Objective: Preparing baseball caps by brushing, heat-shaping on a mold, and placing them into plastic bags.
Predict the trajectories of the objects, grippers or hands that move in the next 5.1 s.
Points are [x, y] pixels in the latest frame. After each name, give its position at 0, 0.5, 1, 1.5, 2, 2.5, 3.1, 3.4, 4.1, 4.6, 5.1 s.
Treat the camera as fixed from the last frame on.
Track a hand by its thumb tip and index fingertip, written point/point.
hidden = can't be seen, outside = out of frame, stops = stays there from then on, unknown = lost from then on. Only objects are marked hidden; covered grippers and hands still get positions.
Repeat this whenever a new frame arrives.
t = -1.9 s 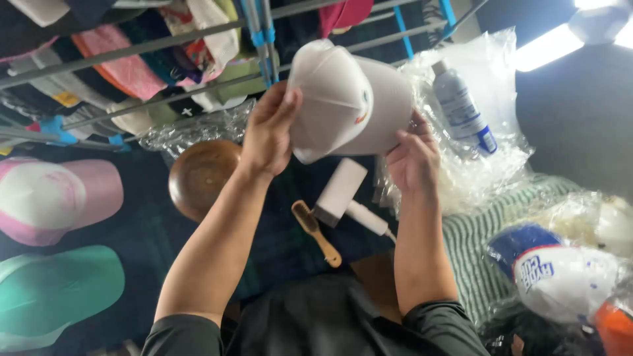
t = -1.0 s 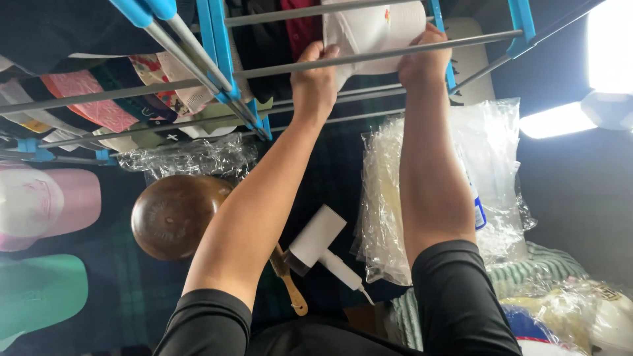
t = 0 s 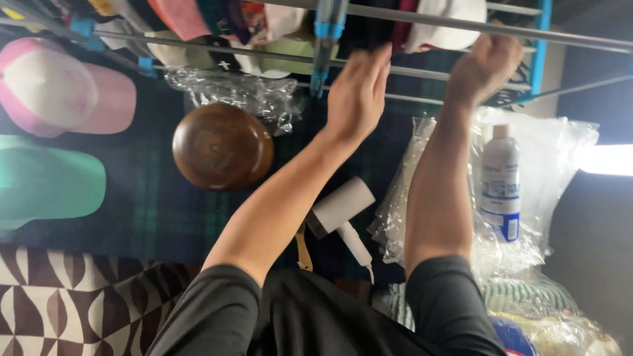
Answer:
clear plastic bag: [237, 97] [237, 97] [172, 122] [161, 174] [213, 156] [219, 164] [215, 179] [210, 193] [216, 192] [206, 195] [211, 192]
left hand: [385, 67]/[389, 47] [181, 228]/[181, 216] [117, 194]/[133, 174] [111, 236]/[103, 196] [161, 162]/[155, 120] [181, 201]/[184, 163] [161, 248]/[159, 231] [157, 263]/[156, 232] [149, 254]/[156, 220] [134, 149]/[136, 157] [112, 142]/[128, 144]
right hand: [490, 40]/[494, 22] [276, 92]/[296, 68] [259, 112]/[259, 110] [246, 221]/[249, 196] [255, 161]/[286, 125] [253, 189]/[282, 159] [272, 242]/[297, 198] [269, 237]/[283, 194] [289, 132]/[310, 114] [282, 130]/[288, 122] [265, 256]/[271, 218]

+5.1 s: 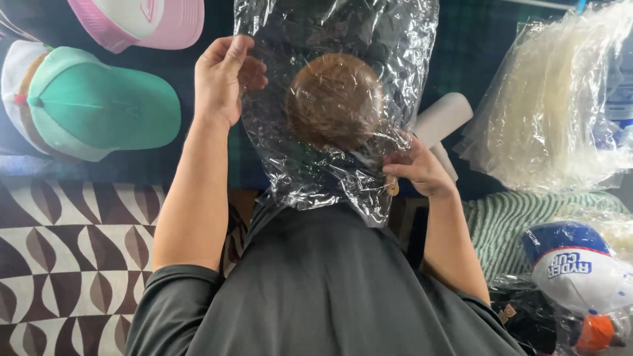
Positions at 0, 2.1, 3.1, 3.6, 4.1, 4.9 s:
clear plastic bag: [334, 104] [325, 130] [336, 109] [361, 114] [367, 131] [339, 106]
left hand: [243, 39]/[252, 45] [260, 204]/[265, 199] [269, 100]/[235, 60] [244, 165]/[240, 146] [196, 15]/outside [241, 103]/[248, 102]
right hand: [386, 171]/[386, 133] [364, 27]/outside [421, 121]/[450, 86] [466, 175]/[481, 152] [532, 62]/[570, 33] [425, 117]/[435, 92]

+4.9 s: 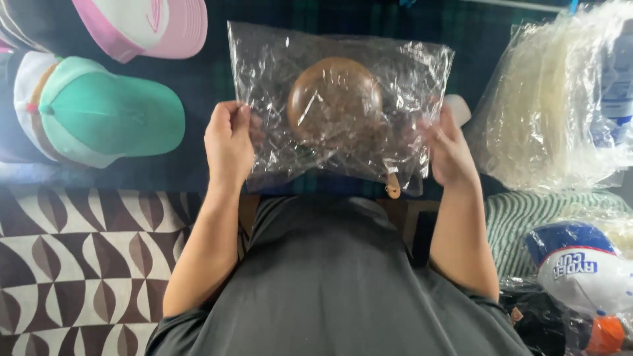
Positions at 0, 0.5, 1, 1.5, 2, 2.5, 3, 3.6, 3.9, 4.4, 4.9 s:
clear plastic bag: [338, 109] [334, 105] [338, 100] [327, 107] [333, 113] [325, 117] outside outside [622, 118] [585, 125] [562, 125]
white and blue spray can: [613, 99] [613, 99] [613, 99] [613, 99] [613, 99] [613, 99] [611, 76] outside outside [604, 87] [602, 94]
left hand: [243, 108]/[250, 107] [243, 107]/[239, 101] [340, 145]/[336, 76] [308, 126]/[264, 80] [245, 91]/[247, 105] [234, 88]/[236, 94] outside outside outside [608, 66]/[601, 28] [545, 99]/[542, 52]
right hand: [422, 119]/[431, 94] [398, 148]/[414, 102] [409, 135]/[473, 85] [335, 123]/[353, 79] [423, 70]/[415, 78] [397, 159]/[404, 160] [609, 106]/[619, 95] outside outside [582, 115]/[622, 96] [587, 117]/[618, 106]

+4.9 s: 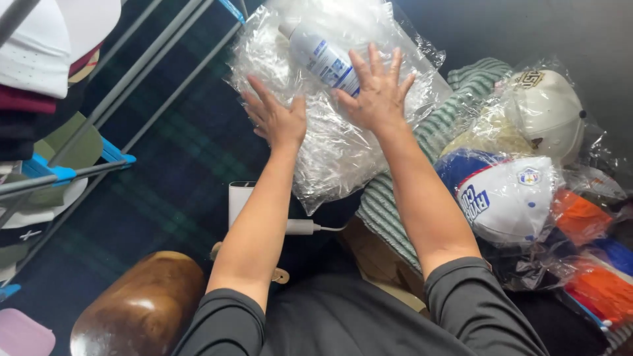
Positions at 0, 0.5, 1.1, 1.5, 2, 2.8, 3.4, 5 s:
white and blue spray can: [324, 61] [348, 75] stops
white and blue Ryder Cup cap: [500, 196] [500, 196] [500, 196] [507, 193] [459, 222] [419, 265] [405, 277] [402, 324]
clear plastic bag: [497, 192] [497, 192] [497, 192] [509, 187] [462, 213] [421, 253] [406, 256] [395, 285]
left hand: [302, 98]/[250, 78] [299, 98]/[226, 83] [316, 99]/[264, 62] [490, 204]/[553, 185] [472, 239]/[474, 240] [410, 288]/[404, 289] [386, 297]/[373, 295] [372, 354]/[381, 349]
right hand: [333, 93]/[353, 51] [327, 94]/[353, 46] [374, 89]/[388, 63] [523, 211]/[573, 197] [477, 272]/[501, 261] [448, 181]/[469, 147] [479, 160]/[503, 149] [494, 167]/[498, 147]

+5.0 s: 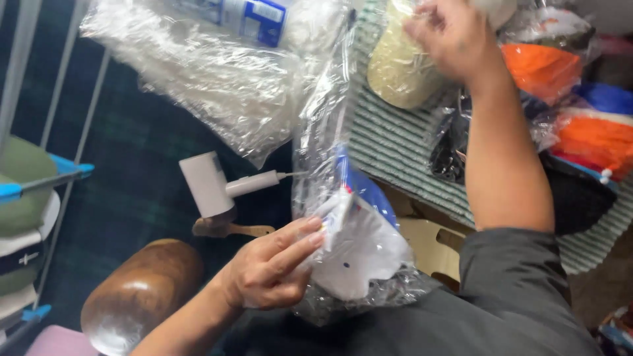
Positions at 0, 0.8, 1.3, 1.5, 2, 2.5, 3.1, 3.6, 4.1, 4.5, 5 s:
white and blue Ryder Cup cap: [358, 237] [186, 342] [162, 337] [154, 339] [161, 342] [156, 353] outside outside outside outside hidden
clear plastic bag: [341, 203] [161, 319] [166, 319] [165, 322] [171, 327] [162, 345] outside outside outside outside outside
left hand: [304, 265]/[305, 255] outside outside outside outside outside outside outside outside outside outside
right hand: [398, 46]/[407, 26] [141, 335]/[105, 317] [128, 294]/[90, 279] [163, 232]/[146, 239] [190, 225]/[171, 217] [191, 248]/[191, 246] [153, 310]/[112, 307] outside/[59, 353] [134, 310]/[87, 308] [121, 296]/[84, 297] outside

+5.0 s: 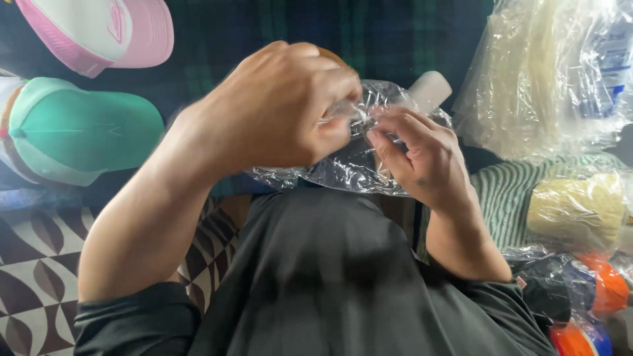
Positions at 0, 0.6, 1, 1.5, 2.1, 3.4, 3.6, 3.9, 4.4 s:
white and blue Ryder Cup cap: hidden hidden hidden [256, 142] [258, 148] [354, 169] stops
clear plastic bag: [356, 143] [327, 151] [339, 146] [338, 137] [319, 139] [257, 129] [284, 125] [286, 126] [319, 85]
left hand: [339, 110]/[343, 94] [382, 119]/[360, 124] [382, 88]/[373, 95] [200, 29]/[195, 30] [209, 138]/[213, 139] [47, 111]/[39, 85] [129, 110]/[94, 102] [178, 97]/[125, 49] [146, 79]/[161, 47]
right hand: [371, 133]/[377, 128] [359, 152]/[367, 152] [369, 178]/[372, 177] [401, 165]/[386, 173] [309, 153]/[319, 140] [383, 126]/[385, 118] [403, 131]/[405, 122] [506, 127]/[517, 66] [390, 69]/[386, 55]

